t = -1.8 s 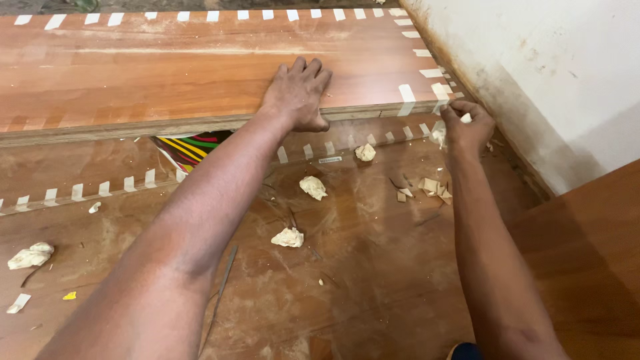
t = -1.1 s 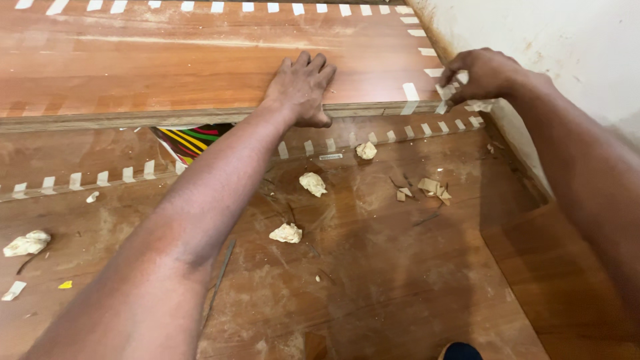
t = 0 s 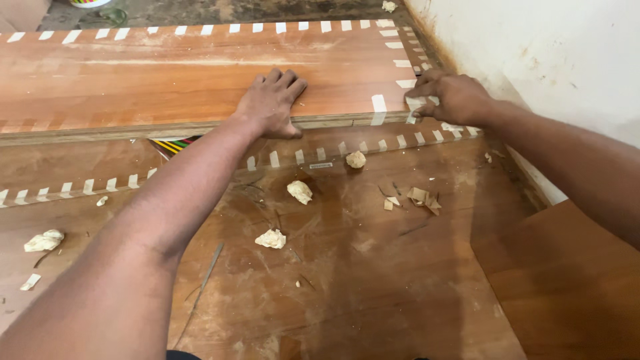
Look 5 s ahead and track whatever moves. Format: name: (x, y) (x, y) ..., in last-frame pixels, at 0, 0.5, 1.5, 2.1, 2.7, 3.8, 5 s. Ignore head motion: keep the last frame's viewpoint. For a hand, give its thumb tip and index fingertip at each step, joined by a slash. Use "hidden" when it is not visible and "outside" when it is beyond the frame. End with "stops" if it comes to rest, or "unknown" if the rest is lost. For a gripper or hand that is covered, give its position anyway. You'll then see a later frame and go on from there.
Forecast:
crumpled wad of masking tape: (452, 127) (456, 119) (462, 104) (458, 115) (427, 148) (463, 126) (443, 111)
right hand: (414, 118)/(409, 96) (412, 103)/(407, 101) (437, 80)/(438, 86) (431, 101)/(432, 106) (405, 136)/(399, 138) (456, 103)/(452, 111) (450, 86)/(441, 92)

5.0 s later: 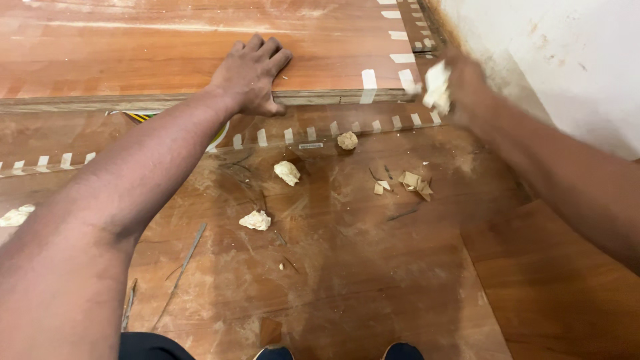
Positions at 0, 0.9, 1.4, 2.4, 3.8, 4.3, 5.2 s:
crumpled wad of masking tape: (437, 87) (442, 77) (451, 136) (419, 133) (426, 126) (423, 166) (414, 179)
strip of masking tape: (408, 82) (420, 58) hidden hidden hidden hidden hidden
left hand: (284, 112)/(285, 54) (287, 111)/(286, 53) (287, 109)/(288, 50) (286, 109)/(288, 49) (287, 107)/(287, 48) (287, 106)/(288, 47) (361, 115)/(364, 78)
right hand: (446, 58)/(436, 65) (440, 46)/(426, 43) (442, 118)/(428, 108) (405, 108)/(403, 110) (413, 105)/(412, 98) (415, 149)/(407, 142) (398, 156)/(394, 159)

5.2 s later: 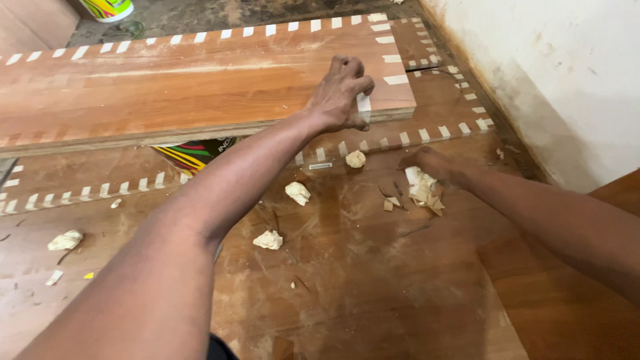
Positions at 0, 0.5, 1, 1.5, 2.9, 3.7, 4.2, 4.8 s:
long wooden board with taped edges: (195, 85) (195, 85) (195, 85) (195, 85) (195, 85) (195, 85) (130, 106) (176, 86)
crumpled wad of masking tape: (421, 186) (398, 163) (392, 143) (386, 152) (380, 152) (334, 195) (329, 122) (424, 92)
strip of masking tape: (396, 79) (396, 79) (396, 79) (396, 79) (396, 79) (379, 90) (368, 96) (397, 101)
strip of masking tape: (392, 58) (392, 58) (392, 58) (392, 58) (392, 58) (371, 70) (359, 78) (391, 80)
strip of masking tape: (385, 39) (385, 39) (385, 39) (385, 39) (385, 39) (370, 54) (361, 63) (385, 61)
strip of masking tape: (380, 27) (380, 27) (380, 27) (380, 27) (380, 27) hidden hidden (377, 48)
left hand: (363, 129)/(362, 95) (361, 103)/(361, 103) (363, 87)/(362, 89) (377, 125)/(375, 119) (197, 181)/(190, 175) (160, 188)/(163, 181) (131, 120)/(122, 143) (148, 107)/(117, 137)
right hand: (402, 165)/(401, 169) (382, 135)/(382, 153) (386, 105)/(377, 120) (375, 111)/(367, 128) (370, 149)/(370, 149) (325, 176)/(310, 174) (310, 100)/(308, 95) (410, 59)/(420, 71)

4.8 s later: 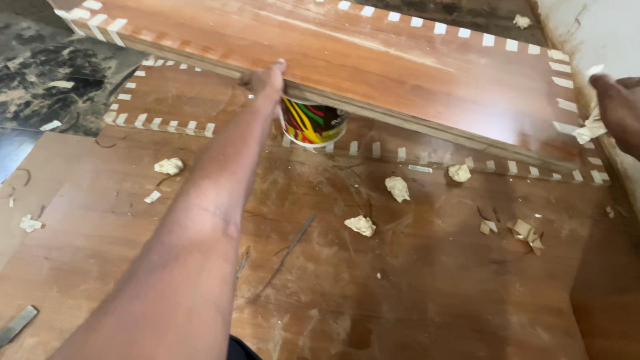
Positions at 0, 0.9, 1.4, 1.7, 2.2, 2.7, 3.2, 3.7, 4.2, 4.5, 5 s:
long wooden board with taped edges: (330, 50) (345, 82) (327, 80) (358, 114) (362, 132) (368, 150) (345, 157) (363, 176) stops
crumpled wad of masking tape: (592, 126) (560, 145) (534, 184) (519, 178) (504, 202) (497, 237) (386, 327) (331, 320) (334, 316) (323, 322) (330, 352)
strip of masking tape: (565, 128) (516, 197) (376, 245) (360, 239) (329, 232) (308, 240) (308, 240) (310, 242) (301, 257) (302, 270) (304, 281)
strip of masking tape: (567, 105) (531, 173) (418, 231) (406, 229) (379, 228) (359, 251) stops
strip of masking tape: (563, 82) (541, 148) (456, 213) (448, 215) (426, 220) (411, 248) stops
strip of masking tape: (560, 67) (510, 154) (482, 203) (476, 204) (457, 212) (445, 241) stops
left hand: (283, 63)/(240, 84) (294, 74)/(260, 93) (262, 70)/(262, 85) (287, 122)/(278, 126) (301, 157)/(295, 167) (310, 186)/(279, 153) (308, 274)/(305, 225) (307, 263)/(301, 239) (299, 254)/(298, 245) (320, 341)/(317, 320) (305, 296)/(304, 276)
right hand: (593, 88)/(593, 103) (513, 140)/(520, 132) (479, 190)/(476, 179) (461, 177)/(467, 186) (459, 186)/(467, 194) (481, 210)/(474, 198) (374, 287)/(375, 299) (321, 275)/(321, 286) (351, 269)/(332, 281) (314, 268)/(297, 277) (312, 312)/(306, 317)

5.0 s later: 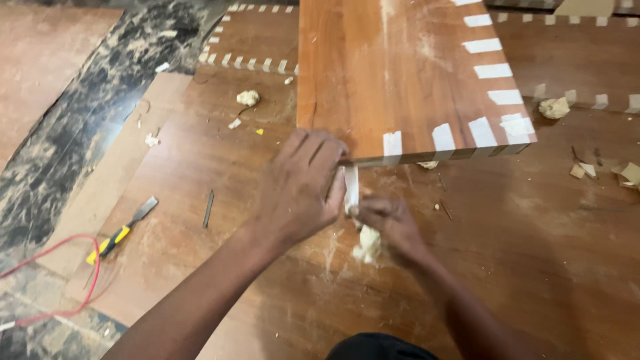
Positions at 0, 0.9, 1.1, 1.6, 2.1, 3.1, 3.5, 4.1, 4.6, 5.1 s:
crumpled wad of masking tape: (368, 244) (371, 245) (371, 241) (366, 249) (363, 252) (399, 231) (405, 234) (413, 238) (433, 225) (448, 217)
strip of masking tape: (392, 145) (392, 145) (392, 145) (392, 145) (389, 148) (384, 172) (390, 189) (397, 207) hidden hidden
strip of masking tape: (443, 138) (443, 138) (443, 138) (443, 138) (443, 138) (443, 138) (443, 138) (443, 138) (448, 146) (461, 150)
left hand: (341, 172)/(339, 152) (396, 167)/(388, 139) (395, 166)/(393, 127) (396, 165)/(379, 139) (373, 145)/(371, 143) (389, 227)/(388, 207) (417, 176)/(428, 142) (450, 170)/(444, 130) (448, 134)/(440, 128) (436, 189)/(445, 176)
right hand: (355, 209)/(350, 215) (374, 221)/(368, 232) (380, 208)/(370, 230) (365, 210)/(360, 234) (362, 217)/(356, 220) (381, 174)/(372, 179) (397, 159)/(391, 151) (416, 215)/(406, 188) (440, 191)/(432, 175) (458, 163)/(433, 169)

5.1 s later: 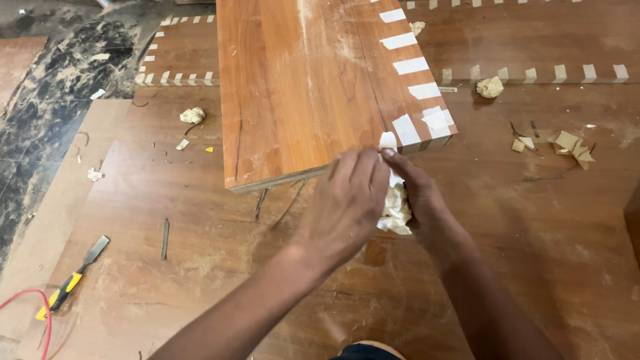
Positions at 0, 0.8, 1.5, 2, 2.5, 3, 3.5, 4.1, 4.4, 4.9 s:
long wooden board with taped edges: (320, 72) (327, 67) (288, 73) stops
crumpled wad of masking tape: (394, 208) (391, 231) (382, 225) (389, 228) (380, 228) (375, 229) (368, 220) (365, 211) (363, 204) (386, 218)
strip of masking tape: (387, 144) (380, 208) (362, 200) (370, 189) (358, 192) (351, 196) (345, 196) hidden hidden hidden
strip of masking tape: (406, 131) (406, 131) (406, 131) (406, 131) (406, 131) (406, 131) (337, 141) (347, 175) (365, 181) (381, 186)
left hand: (373, 185)/(379, 171) (325, 172)/(311, 116) (315, 161)/(306, 164) (334, 170)/(333, 173) (348, 171)/(338, 124) (347, 162)/(326, 135) (343, 129)/(338, 120) (339, 213)/(339, 193) (357, 191)/(354, 162) (381, 162)/(355, 129)
right hand: (393, 155)/(374, 163) (392, 208)/(381, 200) (376, 201)/(377, 201) (379, 204)/(367, 177) (370, 203)/(360, 189) (364, 206)/(354, 196) (367, 173)/(350, 192) (357, 167)/(344, 184) (352, 174)/(348, 170) (383, 193)/(376, 191)

